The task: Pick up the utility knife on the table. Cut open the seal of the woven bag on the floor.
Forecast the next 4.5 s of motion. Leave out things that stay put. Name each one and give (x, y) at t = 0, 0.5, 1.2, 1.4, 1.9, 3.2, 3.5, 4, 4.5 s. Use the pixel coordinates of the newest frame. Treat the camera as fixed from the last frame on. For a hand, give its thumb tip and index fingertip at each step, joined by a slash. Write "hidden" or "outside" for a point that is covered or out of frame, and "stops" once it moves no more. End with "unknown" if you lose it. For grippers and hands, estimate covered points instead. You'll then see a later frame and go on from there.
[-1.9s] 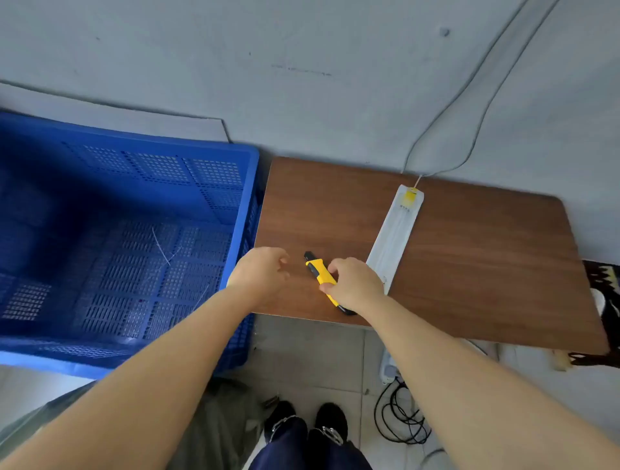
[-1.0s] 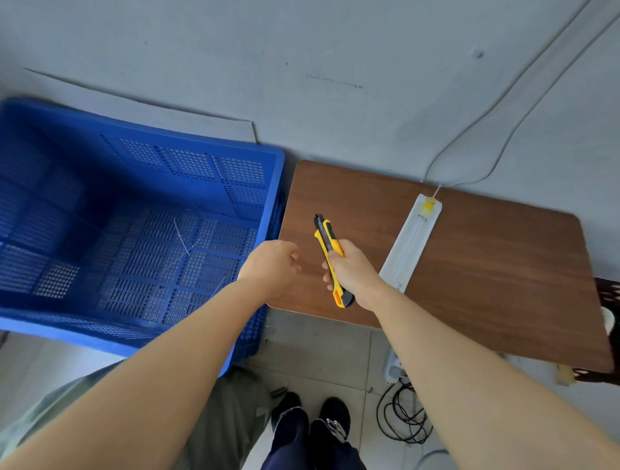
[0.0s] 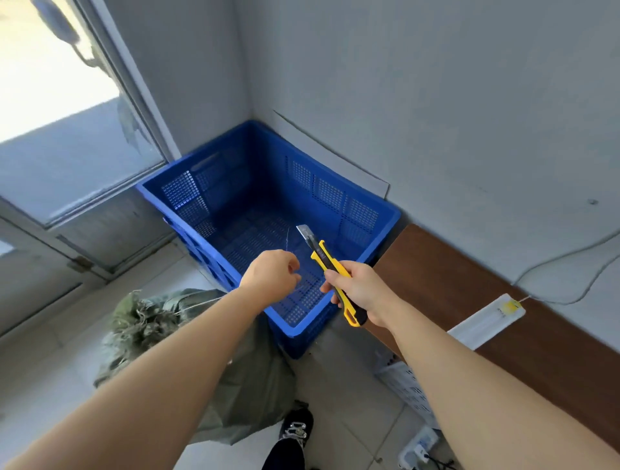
yellow and black utility knife: (333, 274) (234, 308) (153, 325) (149, 321) (162, 313) (163, 314) (152, 305) (160, 310) (166, 311)
green woven bag: (218, 373) (218, 373) (218, 373) (222, 369) (225, 370) (231, 375) stops
white zip tie: hidden (219, 297) (219, 297) (219, 297) (219, 297) (185, 285) (197, 283) (190, 277) (183, 271)
left hand: (297, 272)/(296, 264) (185, 324)/(190, 318) (115, 373)/(137, 332) (115, 369)/(134, 323) (118, 337)/(133, 316) (139, 326)/(138, 318) (157, 325)/(138, 311) (140, 330)/(133, 332) (145, 329)/(153, 324)
right hand: (325, 270)/(323, 277) (220, 315)/(228, 311) (145, 341)/(144, 336) (135, 337)/(135, 330) (145, 326)/(147, 318) (147, 317)/(148, 314) (146, 312)/(147, 310) (151, 324)/(151, 316) (156, 322)/(157, 316)

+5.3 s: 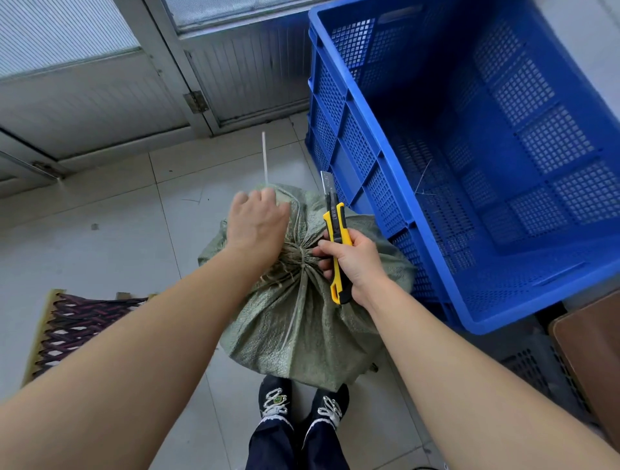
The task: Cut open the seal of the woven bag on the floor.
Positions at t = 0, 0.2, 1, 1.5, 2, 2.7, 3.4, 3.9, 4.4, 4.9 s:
yellow and black utility knife: (337, 238) (339, 239) (341, 252) (350, 278) (343, 284) (339, 279) (347, 260) (335, 252) (339, 249) (340, 259)
green woven bag: (302, 291) (304, 292) (305, 292) (306, 293) (305, 295) (306, 294) (307, 289) (303, 281) stops
left hand: (272, 216)/(277, 211) (296, 238)/(304, 236) (298, 257)/(301, 252) (297, 252)/(297, 246) (298, 256)/(293, 241) (300, 254)/(294, 243) (294, 241)/(290, 235) (280, 235)/(281, 228) (274, 235)/(286, 231) (307, 234)/(300, 212)
right hand: (318, 245)/(322, 238) (320, 246)/(324, 239) (331, 246)/(334, 250) (338, 273)/(348, 266) (329, 277)/(345, 289) (327, 272)/(346, 283) (332, 254)/(350, 254) (322, 246)/(339, 252) (325, 248)/(338, 240) (324, 250)/(349, 251)

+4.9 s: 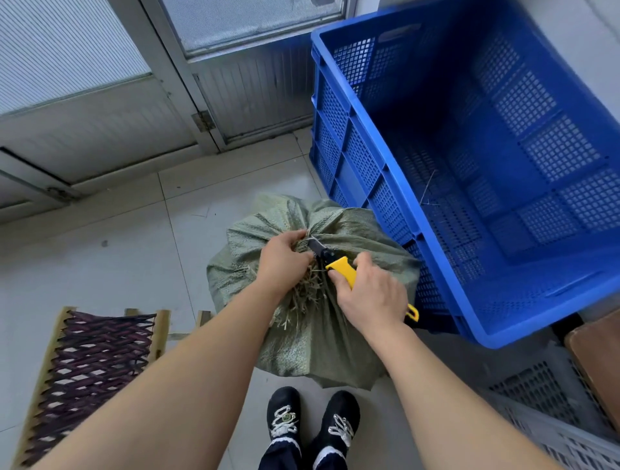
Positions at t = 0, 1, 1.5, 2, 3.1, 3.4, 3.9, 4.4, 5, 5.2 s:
yellow and black utility knife: (349, 273) (353, 285) (357, 291) (362, 291) (364, 296) (363, 292) (356, 284) (350, 282) (343, 264) (339, 266)
left hand: (315, 249)/(307, 227) (314, 249)/(312, 230) (314, 232)/(319, 246) (303, 237)/(302, 246) (312, 240)/(308, 253) (310, 237)/(306, 252) (309, 237)/(304, 256) (304, 237)/(309, 251) (290, 237)/(297, 259) (289, 238)/(298, 246)
right hand: (333, 265)/(357, 265) (336, 277)/(360, 282) (342, 283)/(365, 288) (344, 284)/(366, 286) (344, 288)/(367, 288) (343, 284)/(367, 290) (337, 280)/(361, 292) (336, 274)/(358, 272) (322, 254)/(345, 258) (320, 254)/(343, 262)

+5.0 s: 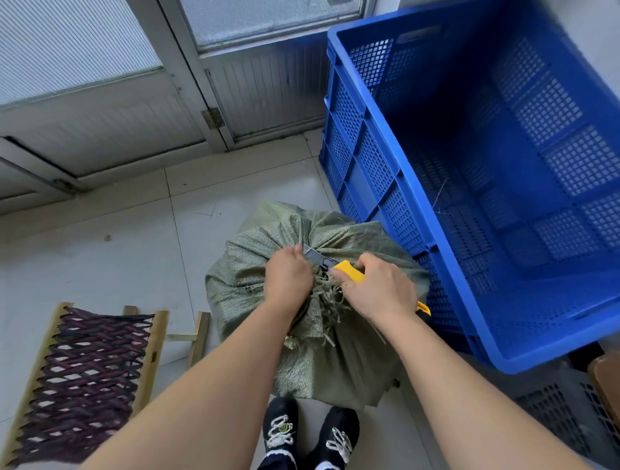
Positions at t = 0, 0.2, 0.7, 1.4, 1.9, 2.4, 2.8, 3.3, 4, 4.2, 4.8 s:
yellow and black utility knife: (353, 274) (349, 275) (350, 276) (356, 266) (353, 264) (346, 275) (359, 277) (350, 263) (358, 274) (358, 274) (362, 257)
green woven bag: (318, 302) (318, 300) (313, 314) (309, 316) (314, 311) (312, 313) (320, 312) (324, 311) (315, 309) (313, 308) (305, 304)
white zip tie: hidden hidden hidden (207, 235) (329, 163) (340, 184) (349, 200) (363, 218) (395, 244) (393, 250) (363, 226)
white zip tie: hidden hidden hidden hidden hidden (274, 324) (313, 343) (313, 343) hidden hidden hidden
left hand: (298, 243)/(304, 266) (297, 244)/(305, 252) (296, 252)/(303, 262) (289, 253)/(298, 221) (292, 235)/(293, 239) (298, 211)/(308, 227) (327, 254)/(318, 229) (302, 228)/(303, 236) (316, 256)/(333, 239) (312, 245)/(333, 238) (295, 244)/(300, 250)
right hand: (330, 262)/(355, 268) (328, 262)/(353, 272) (324, 226)/(332, 257) (329, 251)/(337, 256) (326, 252)/(328, 243) (314, 268)/(326, 275) (324, 268)/(335, 267) (310, 262)/(326, 263) (326, 261)/(335, 261) (327, 265)/(336, 261) (344, 252)/(357, 262)

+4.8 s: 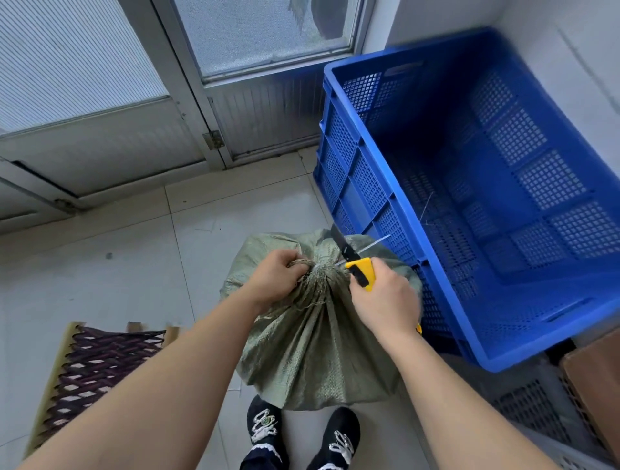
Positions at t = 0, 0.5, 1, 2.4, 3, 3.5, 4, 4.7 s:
yellow and black utility knife: (366, 276) (360, 300) (367, 289) (368, 289) (343, 304) (355, 281) (360, 274) (343, 228)
white zip tie: (366, 248) (360, 248) (363, 257) (367, 252) (369, 251) (368, 249) (369, 248) (399, 238)
left hand: (306, 265)/(312, 270) (305, 266)/(315, 264) (307, 264)/(320, 264) (293, 254)/(299, 260) (298, 254)/(303, 260) (293, 253)/(294, 252) (296, 251)/(302, 248) (346, 286)/(352, 291)
right hand: (351, 272)/(362, 280) (352, 304)/(361, 310) (356, 288)/(369, 281) (337, 277)/(349, 291) (335, 257)/(323, 290) (333, 269)/(347, 266) (336, 268)/(348, 259) (322, 220)/(338, 225)

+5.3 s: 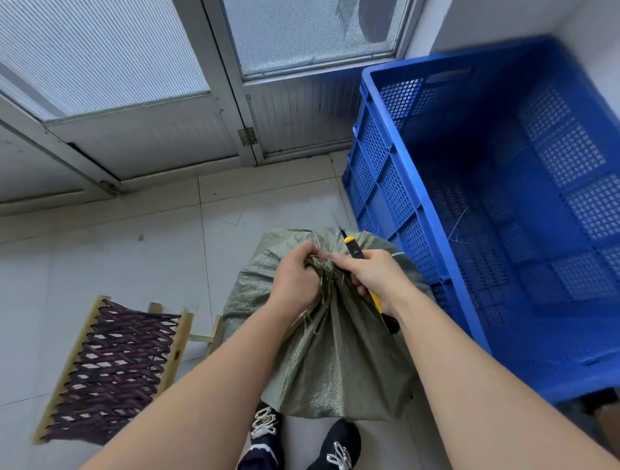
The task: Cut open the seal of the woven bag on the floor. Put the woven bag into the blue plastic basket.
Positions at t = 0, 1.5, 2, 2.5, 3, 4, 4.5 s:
yellow and black utility knife: (366, 272) (389, 249) (367, 275) (438, 273) (443, 290) (483, 275) (412, 295)
green woven bag: (329, 322) (327, 324) (326, 320) (347, 313) (363, 313) (382, 301) (366, 293)
white zip tie: (397, 254) (350, 211) hidden hidden hidden hidden hidden
left hand: (305, 276)/(331, 262) (317, 261)/(307, 247) (338, 244)/(339, 209) (345, 250)/(358, 252) (411, 192)/(418, 196) (410, 267)/(391, 232) (387, 223)/(388, 223)
right hand: (328, 255)/(340, 266) (367, 235)/(371, 228) (327, 266)/(339, 250) (421, 244)/(434, 240) (428, 239)/(446, 255) (473, 246)/(489, 249) (385, 251)/(402, 267)

